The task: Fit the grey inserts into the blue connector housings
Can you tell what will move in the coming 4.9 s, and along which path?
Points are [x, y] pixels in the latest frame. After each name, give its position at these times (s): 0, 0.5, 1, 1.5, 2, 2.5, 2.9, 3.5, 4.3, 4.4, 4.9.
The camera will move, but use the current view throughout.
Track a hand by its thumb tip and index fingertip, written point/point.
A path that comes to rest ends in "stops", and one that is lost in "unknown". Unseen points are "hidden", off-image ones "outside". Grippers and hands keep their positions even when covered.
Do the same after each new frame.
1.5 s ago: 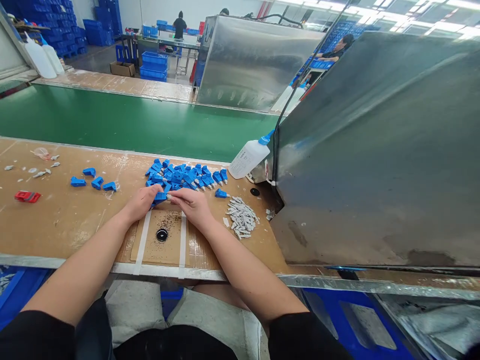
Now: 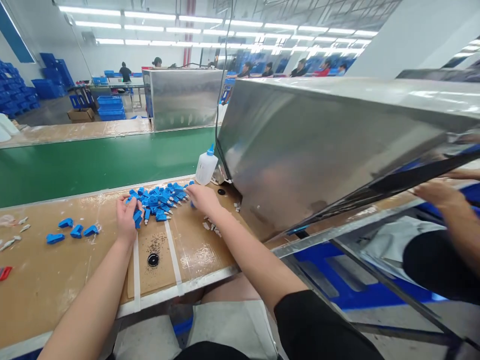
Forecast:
blue connector housing: [137, 217] [147, 217] [142, 216] [143, 210] [159, 211] [162, 211] [157, 220] [150, 231] [159, 219] stops
small grey insert: hidden hidden [168, 230] [148, 255] [174, 207] [170, 211] [166, 220] [157, 231] [166, 218] stops
left hand: [136, 198]/[131, 197] [149, 202]/[150, 198] [147, 199]/[147, 196] [153, 207]/[146, 204] [161, 213]/[161, 208] [163, 215]/[162, 209] [148, 201]/[152, 203] [150, 201]/[156, 203] [136, 200]/[138, 203] [139, 200]/[141, 200] [143, 204]/[150, 208]
right hand: [183, 191]/[186, 196] [204, 218]/[205, 215] [169, 233]/[167, 230] [151, 259]/[150, 260] [179, 205]/[179, 206] [172, 208]/[172, 209] [167, 222]/[167, 225] [158, 235]/[157, 235] [188, 193]/[191, 195] [202, 204]/[205, 204] [204, 210]/[206, 210]

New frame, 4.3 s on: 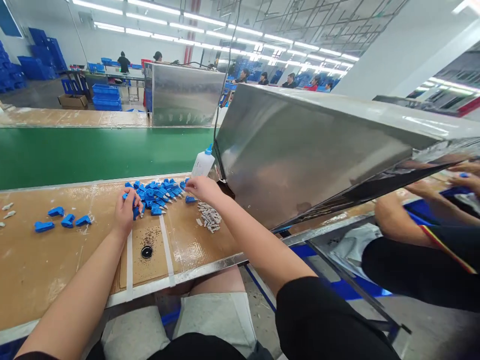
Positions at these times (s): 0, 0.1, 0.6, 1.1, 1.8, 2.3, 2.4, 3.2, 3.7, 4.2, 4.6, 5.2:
blue connector housing: [137, 211] [138, 212] [143, 211] [136, 200] [148, 207] [155, 211] [155, 210] [155, 206] [175, 205] stops
blue connector housing: hidden hidden hidden hidden hidden hidden hidden hidden [119, 204] [131, 198] [135, 202] [149, 205]
small grey insert: hidden hidden hidden [158, 232] [163, 211] [161, 212] [160, 213] [165, 208] [182, 206] stops
small grey insert: hidden hidden hidden hidden hidden hidden hidden hidden hidden [198, 201] [168, 215] [166, 216]
left hand: [134, 191]/[135, 195] [138, 192]/[139, 193] [142, 196]/[147, 201] [137, 194]/[144, 193] [150, 202]/[152, 219] [154, 204]/[151, 224] [153, 205]/[150, 223] [153, 196]/[155, 202] [115, 188]/[117, 186] [138, 195]/[133, 192] [133, 191]/[139, 203] [155, 205]/[155, 203]
right hand: [184, 189]/[187, 192] [197, 201]/[200, 201] [199, 207]/[201, 207] [156, 233]/[161, 234] [168, 212]/[165, 210] [161, 216]/[159, 212] [161, 217]/[160, 219] [168, 208]/[169, 216] [201, 193]/[201, 195] [199, 204]/[202, 202] [169, 217]/[169, 215] [165, 215]/[168, 214]

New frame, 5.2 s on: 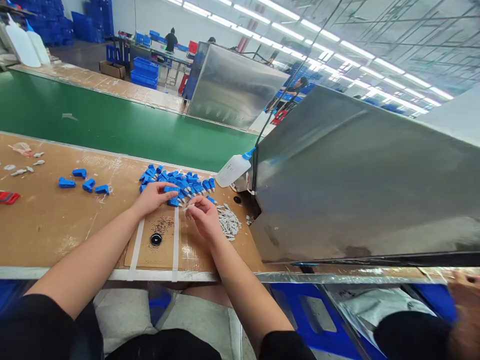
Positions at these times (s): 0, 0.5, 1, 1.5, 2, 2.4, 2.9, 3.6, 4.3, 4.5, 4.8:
blue connector housing: [171, 190] [177, 199] [178, 197] [179, 196] [180, 196] [178, 201] [178, 201] [178, 201] [178, 201] [178, 201] hidden
blue connector housing: [102, 189] [102, 189] [102, 189] [102, 189] [102, 189] [102, 189] [99, 187] [151, 186] [165, 190] [167, 195] [170, 197]
blue connector housing: [89, 185] [89, 185] [89, 185] [89, 185] [89, 185] [89, 185] [84, 185] [150, 196] hidden hidden hidden
small grey insert: [187, 207] [191, 200] [185, 200] [179, 201] [180, 200] [184, 204] [184, 204] [184, 204] hidden hidden hidden
small grey insert: hidden hidden hidden hidden hidden hidden hidden [158, 234] [191, 196] [188, 198] [180, 201]
left hand: [179, 192]/[177, 190] [182, 204]/[180, 200] [179, 191]/[175, 198] [177, 189]/[173, 198] [179, 188]/[174, 195] [167, 169]/[163, 167] [108, 193]/[99, 186] [156, 173]/[159, 175] [174, 187]/[167, 191] [171, 186]/[168, 198] [171, 186]/[166, 204]
right hand: [188, 207]/[190, 206] [196, 198]/[195, 201] [185, 201]/[181, 207] [178, 204]/[177, 209] [178, 201]/[175, 208] [229, 198]/[226, 197] unknown

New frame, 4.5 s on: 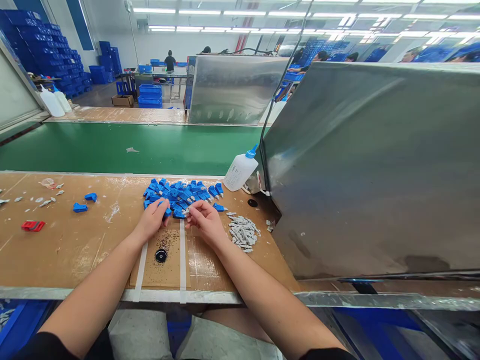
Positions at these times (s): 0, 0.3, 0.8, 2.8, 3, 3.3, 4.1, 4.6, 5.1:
blue connector housing: [166, 210] [170, 212] [170, 208] [179, 214] [179, 214] [179, 214] hidden hidden hidden
blue connector housing: hidden hidden hidden [145, 185] [149, 201] [156, 189] [165, 207] [173, 212] [169, 211]
small grey insert: [186, 211] [178, 215] [176, 211] hidden hidden hidden hidden hidden hidden
small grey insert: hidden hidden hidden [210, 198] [178, 208] [166, 246] [182, 215] [179, 214] [175, 212]
left hand: [169, 200]/[169, 212] [169, 200]/[167, 218] [170, 201]/[169, 211] [146, 180]/[147, 176] [150, 186]/[153, 194] [157, 187]/[161, 185] [169, 200]/[165, 217] [171, 203]/[166, 220] [169, 201]/[164, 216]
right hand: [190, 208]/[190, 210] [182, 214]/[183, 213] [178, 212]/[176, 215] [209, 200]/[207, 198] [177, 215]/[176, 210] [166, 246]/[167, 246] [185, 214]/[185, 214] [180, 214]/[180, 214] [178, 211]/[177, 212]

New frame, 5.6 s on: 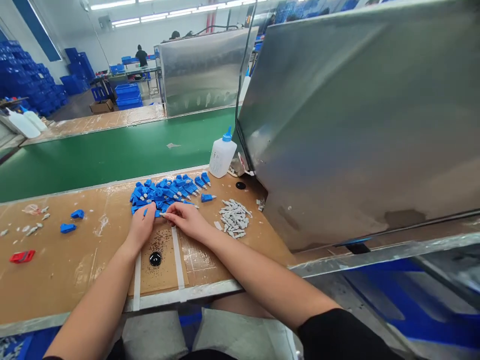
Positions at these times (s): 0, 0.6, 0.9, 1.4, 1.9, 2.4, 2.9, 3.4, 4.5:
left hand: [154, 203]/[153, 218] [155, 204]/[155, 214] [156, 209]/[153, 217] [158, 199]/[154, 217] [157, 200]/[153, 219] [157, 202]/[153, 219] [159, 204]/[154, 216] [156, 205]/[150, 217] [160, 211]/[154, 218]
right hand: [163, 215]/[166, 217] [162, 212]/[170, 215] [169, 213]/[172, 217] [167, 212]/[168, 215] [169, 210]/[171, 212] [169, 215]/[171, 216] [166, 214]/[166, 215] [165, 216]/[169, 219] [170, 222]/[168, 222]

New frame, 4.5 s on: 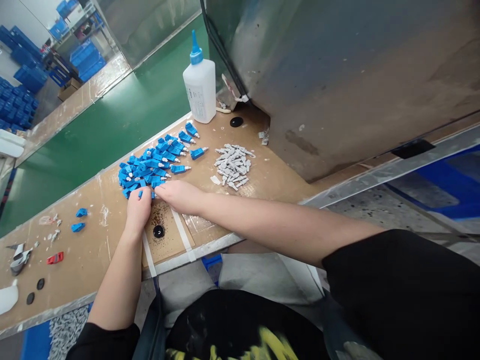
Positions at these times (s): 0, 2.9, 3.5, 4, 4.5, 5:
blue connector housing: [77, 227] [110, 203] [138, 200] [138, 199] hidden hidden
blue connector housing: [82, 212] [101, 190] [136, 190] [136, 190] [141, 195] [142, 191]
small grey insert: hidden hidden hidden hidden [165, 207] [153, 241]
left hand: [148, 191]/[143, 200] [91, 186]/[102, 194] [110, 192]/[132, 191] [117, 189]/[132, 193] [119, 190]/[138, 198] [122, 188]/[137, 193]
right hand: [161, 198]/[161, 198] [179, 191]/[179, 188] [214, 150]/[217, 152] [211, 157]/[215, 155] [163, 207]/[168, 201] [153, 244]/[155, 243]

